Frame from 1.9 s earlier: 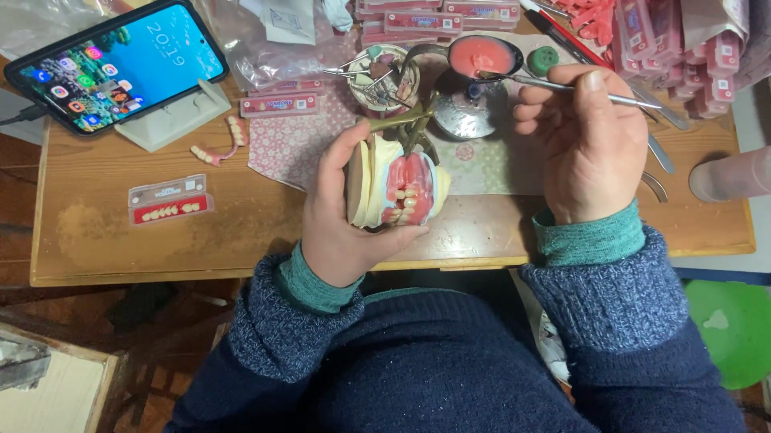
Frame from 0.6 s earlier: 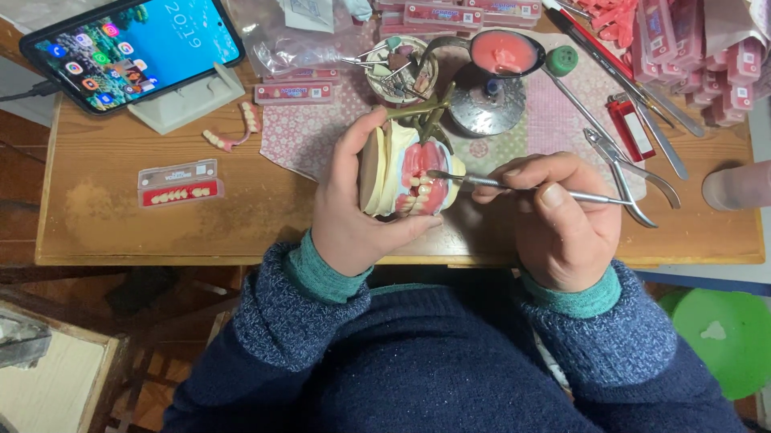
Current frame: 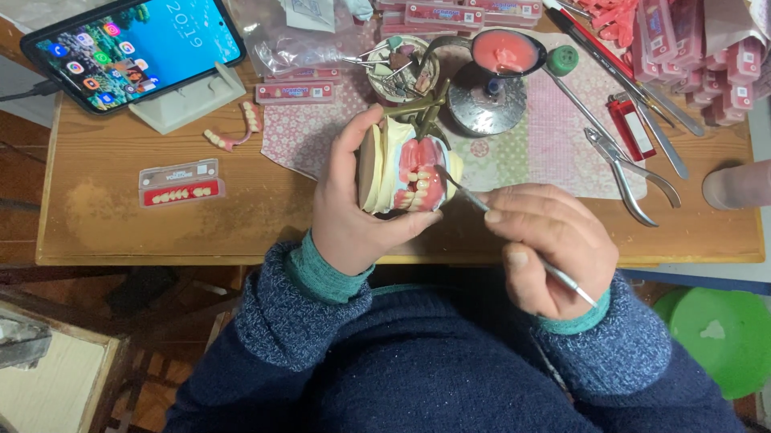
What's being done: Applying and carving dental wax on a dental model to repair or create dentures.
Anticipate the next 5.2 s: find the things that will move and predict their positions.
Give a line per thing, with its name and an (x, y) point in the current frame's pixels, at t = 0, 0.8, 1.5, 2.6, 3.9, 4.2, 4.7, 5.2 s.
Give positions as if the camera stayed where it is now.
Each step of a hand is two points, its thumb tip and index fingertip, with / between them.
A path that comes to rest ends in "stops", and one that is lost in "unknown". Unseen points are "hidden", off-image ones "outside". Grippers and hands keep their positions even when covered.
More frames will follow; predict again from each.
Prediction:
metal wax carving spatula: (516, 236) (501, 255) (611, 89) (567, 132) (539, 206) (536, 242) (527, 239) (520, 239)
right hand: (515, 238)/(504, 218) (491, 265)/(482, 231) (638, 81)/(604, 87) (615, 125)/(577, 131) (548, 212)/(532, 197) (532, 243)/(523, 229) (524, 244)/(507, 221) (518, 246)/(503, 228)

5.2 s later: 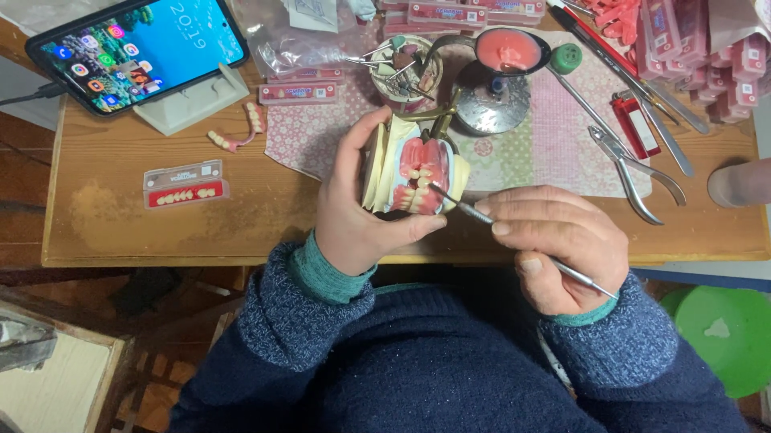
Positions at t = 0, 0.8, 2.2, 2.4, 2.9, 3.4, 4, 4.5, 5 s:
metal wax carving spatula: (523, 241) (602, 82) (545, 204) (543, 206) (534, 195) (538, 218) (512, 246) (591, 105) (586, 98)
right hand: (521, 247)/(505, 229) (633, 66)/(595, 72) (559, 218)/(537, 210) (557, 219)/(534, 210) (566, 204)/(532, 196) (555, 234)/(526, 213) (488, 268)/(497, 225) (604, 96)/(578, 91) (609, 88)/(571, 81)

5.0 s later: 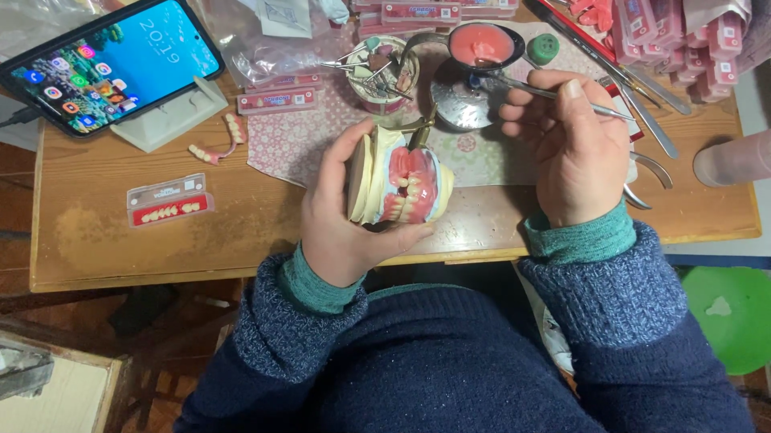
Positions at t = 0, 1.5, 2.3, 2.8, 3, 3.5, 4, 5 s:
metal wax carving spatula: (555, 95) (554, 94) (530, 213) (522, 223) (522, 222) (547, 207) (577, 73) (538, 169)
right hand: (576, 84)/(539, 79) (576, 84)/(545, 77) (536, 216)/(516, 215) (517, 226)/(503, 222) (520, 225)/(504, 222) (554, 201)/(534, 198) (605, 61)/(573, 70) (594, 149)/(546, 170)

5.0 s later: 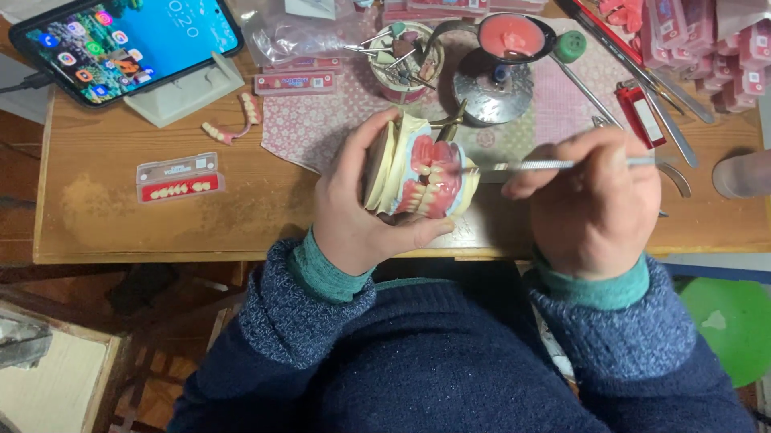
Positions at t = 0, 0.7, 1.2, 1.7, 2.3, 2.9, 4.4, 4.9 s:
metal wax carving spatula: (561, 165) (543, 198) (542, 237) (545, 211) (548, 215) (545, 220) (521, 261) (511, 249)
right hand: (623, 147)/(569, 166) (570, 199)/(536, 203) (542, 244)/(525, 232) (570, 228)/(530, 214) (578, 224)/(538, 213) (574, 239)/(534, 211) (510, 292)/(503, 244) (497, 282)/(494, 242)

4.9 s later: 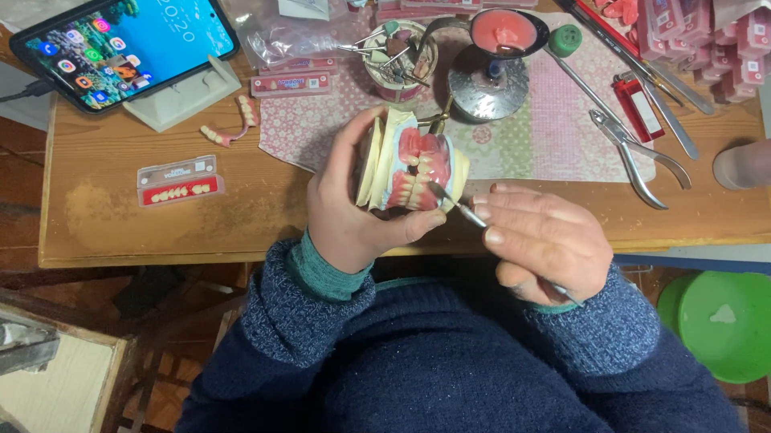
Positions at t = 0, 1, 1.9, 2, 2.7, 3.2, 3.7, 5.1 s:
denture model on brass articulator: (410, 164) (412, 164) (419, 165) (419, 165) (426, 168) (488, 179) (476, 216) (446, 199)
metal wax carving spatula: (506, 244) (515, 229) (631, 71) (633, 71) (514, 191) (601, 133) (573, 146) (521, 153)
left hand: (437, 216)/(378, 108) (441, 216)/(381, 109) (445, 209)/(385, 107) (445, 208)/(386, 106) (459, 207)/(374, 118) (465, 257)/(413, 182) (453, 241)/(455, 147) (421, 229)/(427, 146)
right hand: (493, 277)/(489, 237) (500, 259)/(500, 207) (638, 56)/(615, 55) (639, 56)/(615, 57) (433, 252)/(498, 205) (486, 246)/(577, 175) (487, 271)/(552, 201) (454, 241)/(507, 193)

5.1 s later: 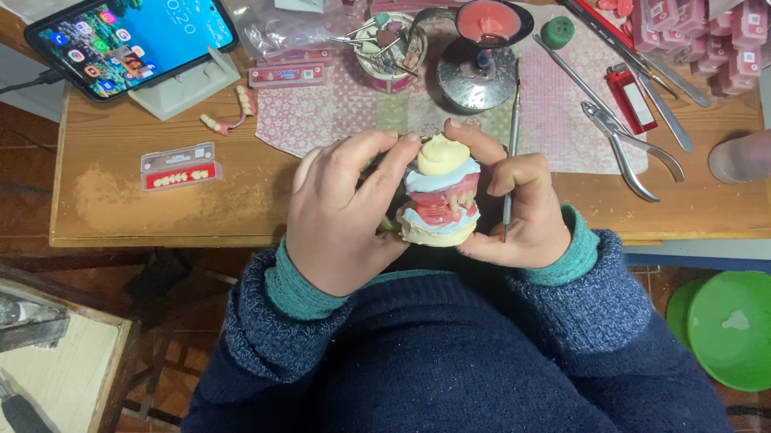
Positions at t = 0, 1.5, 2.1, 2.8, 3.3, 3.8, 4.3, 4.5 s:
denture model on brass articulator: (437, 192) (445, 194) (395, 156) (372, 149) (366, 139) (363, 143) (363, 146) (363, 150)
metal wax carving spatula: (513, 147) (509, 148) (505, 135) (549, 77) (564, 77) (611, 148) (563, 149) (568, 151)
round metal alcohol burner: (478, 76) (478, 76) (478, 76) (496, 70) (494, 91) (489, 123) stops
left hand: (413, 222)/(415, 139) (398, 168)/(419, 131) (385, 138)/(367, 84) (354, 123)/(335, 94) (361, 138)/(318, 80) (356, 156)/(318, 81) (353, 151)/(331, 96) (341, 138)/(334, 103)
right hand: (447, 234)/(498, 186) (446, 249)/(493, 170) (433, 231)/(483, 171) (472, 130)/(546, 63) (488, 134)/(559, 84) (554, 152)/(573, 121) (576, 146)/(552, 136) (578, 143)/(553, 141)

